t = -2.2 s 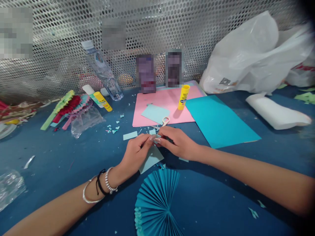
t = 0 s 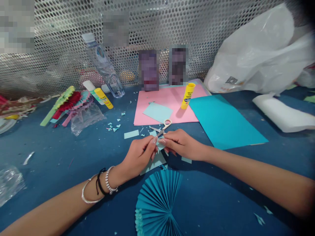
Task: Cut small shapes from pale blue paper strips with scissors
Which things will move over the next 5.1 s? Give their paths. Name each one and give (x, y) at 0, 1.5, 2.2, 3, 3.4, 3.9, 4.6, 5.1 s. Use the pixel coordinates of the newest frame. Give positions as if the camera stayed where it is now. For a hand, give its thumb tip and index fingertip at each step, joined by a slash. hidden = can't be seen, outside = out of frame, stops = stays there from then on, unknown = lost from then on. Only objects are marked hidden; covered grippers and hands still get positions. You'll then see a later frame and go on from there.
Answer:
small scissors with cream handles: (162, 130) (162, 130) (162, 130) (165, 130) (170, 135) (182, 124) (182, 146) (181, 144)
small folded pale blue paper piece: (159, 144) (163, 153) (165, 143) (156, 135) (154, 138) (150, 131) (162, 138) (165, 144)
left hand: (156, 140)/(155, 154) (163, 155)/(159, 163) (158, 144)/(160, 145) (154, 138)/(160, 136) (155, 138)/(157, 137) (153, 136)/(154, 124) (163, 146)/(167, 130) (165, 152)/(170, 134)
right hand: (161, 143)/(167, 153) (164, 166)/(169, 158) (171, 139)/(172, 145) (174, 139)/(165, 134) (182, 136)/(178, 135) (197, 123)/(186, 121) (187, 155)/(187, 160) (184, 154)/(190, 155)

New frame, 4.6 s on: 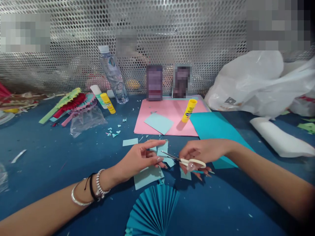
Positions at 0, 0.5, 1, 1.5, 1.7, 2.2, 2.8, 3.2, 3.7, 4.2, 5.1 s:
small scissors with cream handles: (182, 161) (181, 158) (180, 159) (180, 159) (180, 159) (186, 147) (186, 130) (174, 143) (173, 147) (174, 141) (188, 154)
small folded pale blue paper piece: (162, 150) (164, 157) (164, 157) (164, 156) (164, 156) (156, 145) (153, 150) (158, 159) (159, 159) (161, 158) (160, 150)
left hand: (163, 159)/(167, 142) (164, 165)/(171, 146) (164, 166)/(172, 147) (165, 167)/(173, 148) (165, 167)/(173, 148) (156, 144)/(160, 141) (157, 144)/(159, 141) (162, 150)/(159, 144) (164, 155)/(163, 142) (160, 156)/(159, 153) (161, 155)/(164, 143)
right hand: (187, 171)/(186, 176) (183, 169)/(189, 171) (185, 172)/(189, 171) (186, 173)/(191, 171) (185, 172)/(192, 171) (190, 156)/(190, 158) (178, 137)/(177, 133) (167, 153)/(169, 143) (165, 156)/(167, 149) (165, 150)/(169, 144) (197, 171)/(195, 168)

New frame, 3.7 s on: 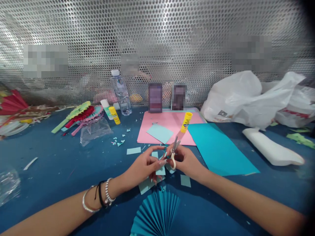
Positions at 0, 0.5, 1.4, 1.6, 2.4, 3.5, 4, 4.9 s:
small scissors with cream handles: (173, 154) (174, 149) (187, 161) (188, 166) (180, 169) (180, 170) (179, 165) (174, 157)
small folded pale blue paper piece: (160, 165) (162, 164) (161, 157) (165, 162) (165, 163) (165, 164) (160, 155) (154, 160)
larger pale blue paper rectangle: (149, 184) (149, 184) (149, 184) (149, 184) (149, 184) (149, 184) (149, 184) (146, 172)
left hand: (165, 161)/(164, 150) (161, 162)/(161, 159) (162, 161)/(165, 150) (167, 170)/(170, 156) (168, 171)/(171, 155) (167, 170)/(171, 155) (164, 162)/(163, 146) (153, 154)/(155, 142)
right hand: (166, 162)/(168, 156) (166, 157)/(169, 151) (195, 176)/(194, 175) (195, 182)/(193, 181) (184, 185)/(190, 183) (184, 185)/(189, 185) (184, 180)/(188, 179) (172, 160)/(170, 156)

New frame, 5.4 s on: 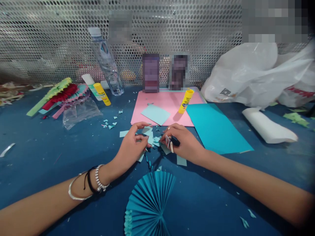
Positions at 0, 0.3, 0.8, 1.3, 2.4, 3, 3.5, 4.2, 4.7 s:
small scissors with cream handles: (170, 142) (172, 140) (184, 128) (173, 137) (165, 148) (174, 137) (177, 137) (174, 137) (183, 140)
small folded pale blue paper piece: (149, 140) (149, 138) (149, 137) (149, 137) (152, 139) (157, 139) (160, 142) (159, 139) (159, 140)
left hand: (149, 137)/(149, 126) (148, 136)/(148, 126) (147, 136)/(148, 126) (148, 133)/(149, 115) (148, 137)/(148, 124) (155, 139)/(157, 136) (157, 144)/(160, 138) (156, 141)/(154, 133) (156, 141)/(160, 133)
right hand: (169, 143)/(163, 141) (167, 144)/(167, 139) (179, 131)/(179, 128) (172, 141)/(169, 135) (171, 146)/(162, 143) (171, 140)/(172, 135) (168, 141)/(173, 135) (163, 144)/(168, 136) (185, 158)/(167, 150)

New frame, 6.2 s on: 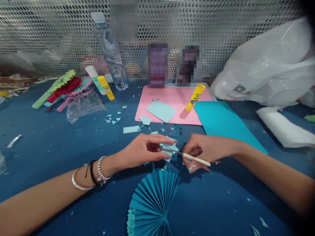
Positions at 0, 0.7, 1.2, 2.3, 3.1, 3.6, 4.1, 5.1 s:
small scissors with cream handles: (185, 155) (185, 155) (184, 155) (181, 136) (170, 139) (163, 129) stops
small folded pale blue paper piece: (168, 150) (168, 150) (168, 151) (158, 136) (156, 134) (162, 140) (165, 137) (163, 137)
left hand: (169, 157)/(177, 144) (169, 157)/(177, 144) (169, 159)/(177, 145) (158, 131)/(159, 121) (155, 129)/(156, 123) (160, 135)/(162, 127) (162, 137)/(163, 126) (162, 140)/(165, 126)
right hand: (190, 172)/(192, 171) (191, 171)/(193, 170) (191, 172)/(194, 171) (180, 151)/(173, 143) (176, 145)/(171, 123) (179, 136)/(175, 126) (176, 145)/(168, 143) (167, 136)/(167, 133)

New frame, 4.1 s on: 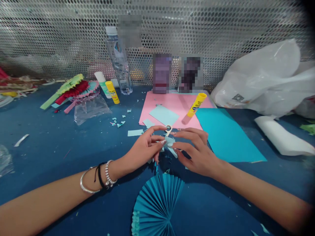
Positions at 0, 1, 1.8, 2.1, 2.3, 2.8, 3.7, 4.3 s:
small folded pale blue paper piece: (169, 141) (167, 141) (168, 140) (166, 140) (167, 140) (167, 141) (168, 143) (168, 149)
left hand: (167, 141)/(167, 130) (167, 144)/(169, 130) (168, 142)/(167, 132) (168, 142)/(167, 133) (168, 142)/(167, 134) (167, 139)/(166, 143) (169, 143)/(170, 154) (169, 146)/(166, 157)
right hand: (179, 149)/(173, 146) (171, 141)/(171, 137) (173, 140)/(170, 142) (171, 140)/(171, 145) (171, 140)/(172, 145) (172, 141)/(175, 147) (173, 144)/(175, 152) (168, 160)/(169, 162)

